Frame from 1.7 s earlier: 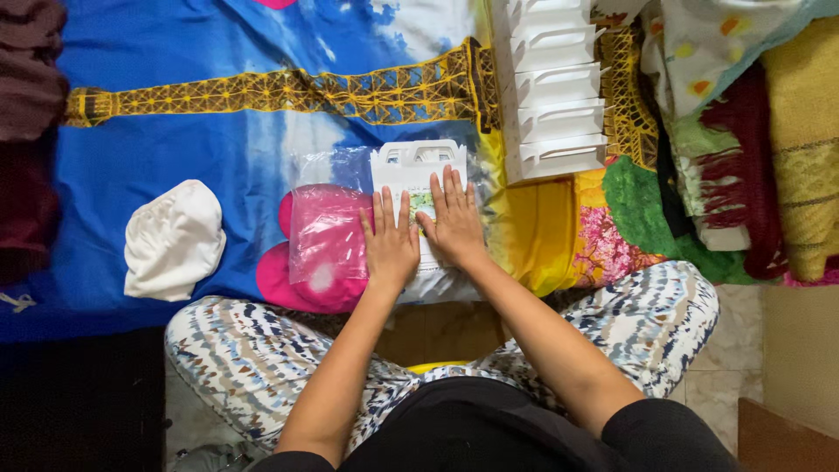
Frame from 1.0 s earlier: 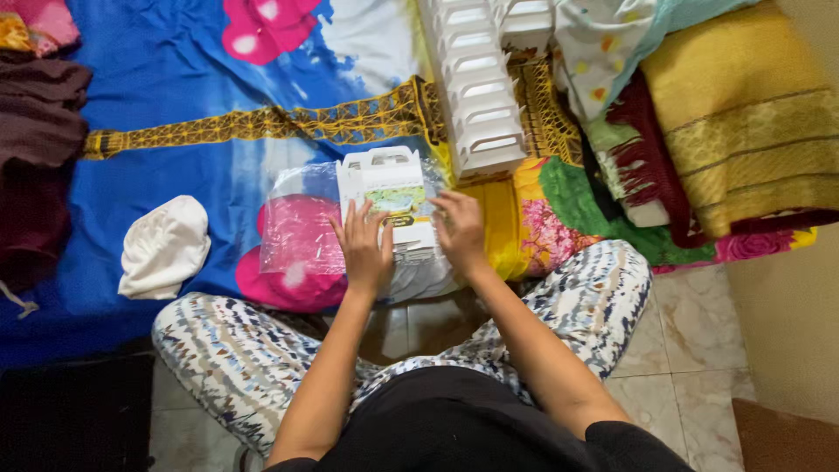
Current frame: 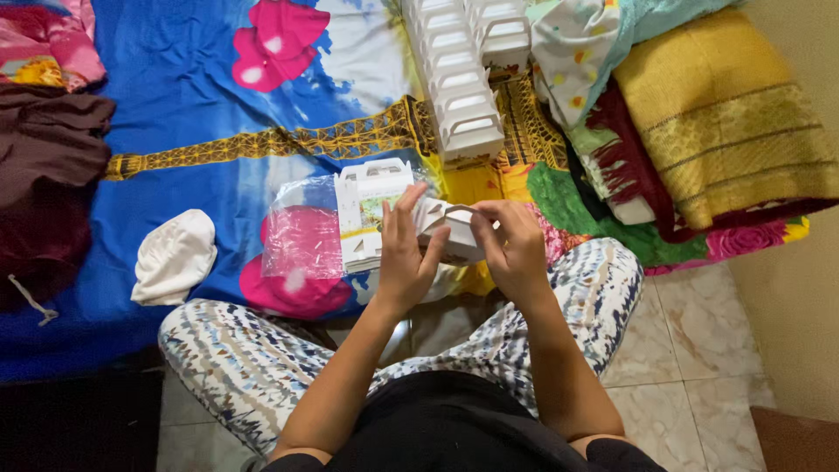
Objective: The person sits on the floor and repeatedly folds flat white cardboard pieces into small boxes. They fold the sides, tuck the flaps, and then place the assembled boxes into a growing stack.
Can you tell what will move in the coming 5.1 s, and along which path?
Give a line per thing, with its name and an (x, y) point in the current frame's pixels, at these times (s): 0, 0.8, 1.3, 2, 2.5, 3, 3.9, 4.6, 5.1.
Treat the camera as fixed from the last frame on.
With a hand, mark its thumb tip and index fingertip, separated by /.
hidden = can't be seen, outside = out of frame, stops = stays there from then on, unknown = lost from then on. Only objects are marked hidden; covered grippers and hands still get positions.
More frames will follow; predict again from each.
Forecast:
white cardboard gift box with handle: (452, 233) (455, 265) (429, 227) (438, 222) (429, 235) (431, 236) (425, 197) (429, 184) (435, 190)
left hand: (441, 229)/(421, 194) (438, 244)/(428, 211) (443, 261)/(447, 246) (434, 212)/(423, 198) (421, 207)/(413, 203) (418, 210)/(410, 204) (386, 203)/(411, 196) (425, 197)/(408, 167) (422, 197)/(412, 167)
right hand: (475, 217)/(478, 211) (472, 247)/(473, 240) (494, 219)/(502, 217) (461, 205)/(458, 200) (439, 209)/(438, 201) (440, 209)/(441, 205) (419, 230)/(451, 180) (432, 207)/(448, 170) (442, 207)/(456, 177)

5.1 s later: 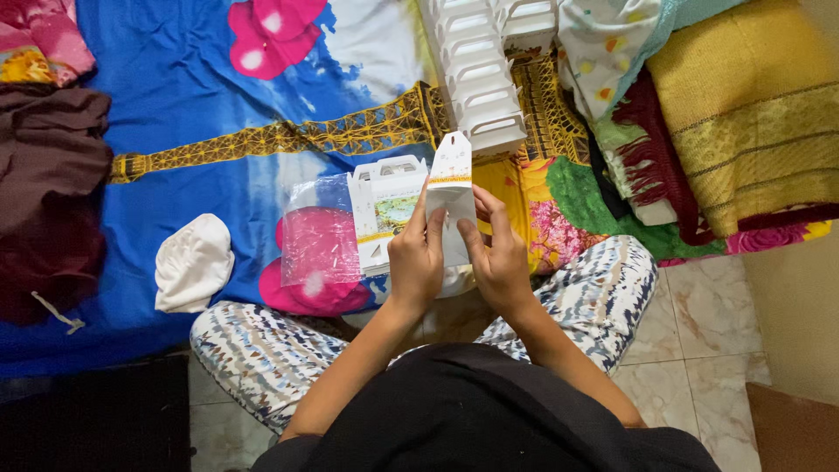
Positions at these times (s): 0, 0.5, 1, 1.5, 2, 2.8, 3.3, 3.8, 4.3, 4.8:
white cardboard gift box with handle: (451, 197) (456, 195) (466, 187) (469, 183) (476, 172) (464, 177) (459, 180) (460, 177) (451, 187) (457, 183)
left hand: (439, 211)/(428, 176) (442, 209)/(433, 174) (452, 221)/(440, 172) (456, 233)/(446, 171) (451, 232)/(450, 176) (452, 212)/(440, 177) (446, 208)/(435, 172) (451, 214)/(438, 184) (440, 204)/(430, 188) (451, 221)/(435, 180)
right hand: (461, 222)/(476, 187) (469, 219)/(479, 183) (478, 214)/(489, 177) (483, 213)/(497, 176) (452, 226)/(499, 176) (473, 209)/(489, 168) (476, 213)/(486, 174) (471, 204)/(483, 178) (470, 208)/(476, 179) (469, 217)/(479, 181)

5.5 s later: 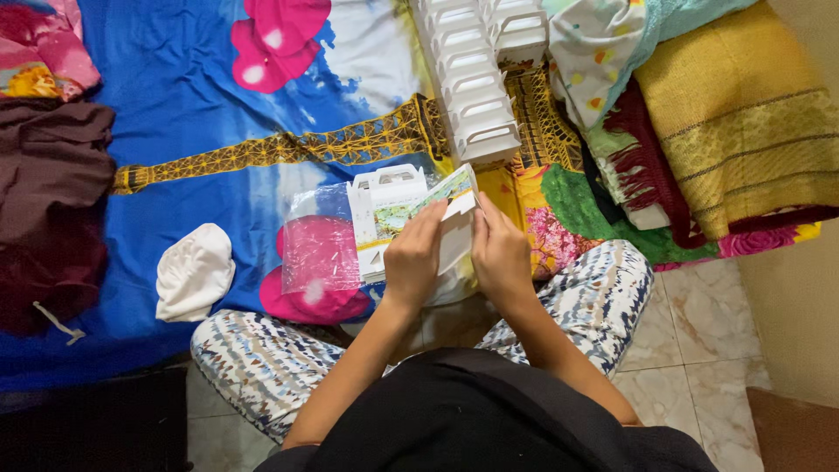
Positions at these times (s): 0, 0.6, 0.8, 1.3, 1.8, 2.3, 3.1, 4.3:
white cardboard gift box with handle: (443, 214) (456, 190) (418, 218) (456, 225) (457, 225) (455, 246) (447, 238) (429, 232)
left hand: (439, 226)/(443, 201) (419, 250)/(401, 194) (377, 214)/(402, 196) (432, 242)/(427, 209) (429, 237)/(430, 221) (440, 268)/(436, 236) (422, 238)/(419, 219) (398, 214)/(380, 183)
right hand: (478, 213)/(482, 192) (510, 215)/(508, 189) (490, 250)/(477, 210) (473, 226)/(474, 210) (478, 223)/(485, 200) (468, 211)/(469, 207) (491, 186)/(475, 191) (470, 202)/(469, 229)

